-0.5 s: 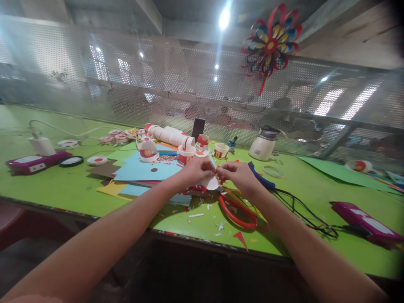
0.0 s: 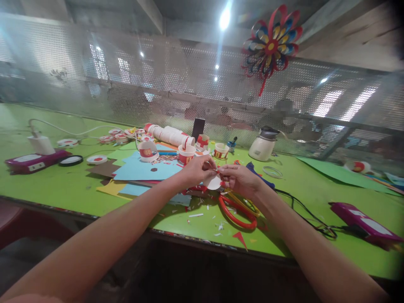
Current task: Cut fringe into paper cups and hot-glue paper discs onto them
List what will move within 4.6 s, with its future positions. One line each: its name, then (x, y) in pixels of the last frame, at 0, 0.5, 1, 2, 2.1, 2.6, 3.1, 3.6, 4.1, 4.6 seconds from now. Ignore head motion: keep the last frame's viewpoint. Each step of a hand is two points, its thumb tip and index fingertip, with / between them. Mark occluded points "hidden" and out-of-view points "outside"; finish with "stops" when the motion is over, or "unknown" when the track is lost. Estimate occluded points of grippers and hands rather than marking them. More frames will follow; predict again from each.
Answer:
white and red paper cup cutout: (213, 181) (213, 179) (210, 179) (213, 183) (212, 181) (210, 171) (208, 172) (213, 169) (217, 168) (216, 168)
left hand: (217, 174)/(215, 170) (215, 172)/(216, 170) (213, 171)/(212, 170) (215, 165)/(212, 174) (214, 169)/(212, 175) (211, 168)/(212, 165) (211, 166)/(212, 163) stops
right hand: (218, 168)/(213, 169) (218, 166)/(216, 168) (215, 171)/(214, 174) (216, 174)/(217, 179) (215, 174)/(217, 179) (217, 165)/(215, 168) (213, 170)/(212, 174) (218, 165)/(213, 165) (223, 161)/(218, 161) (224, 160)/(221, 159)

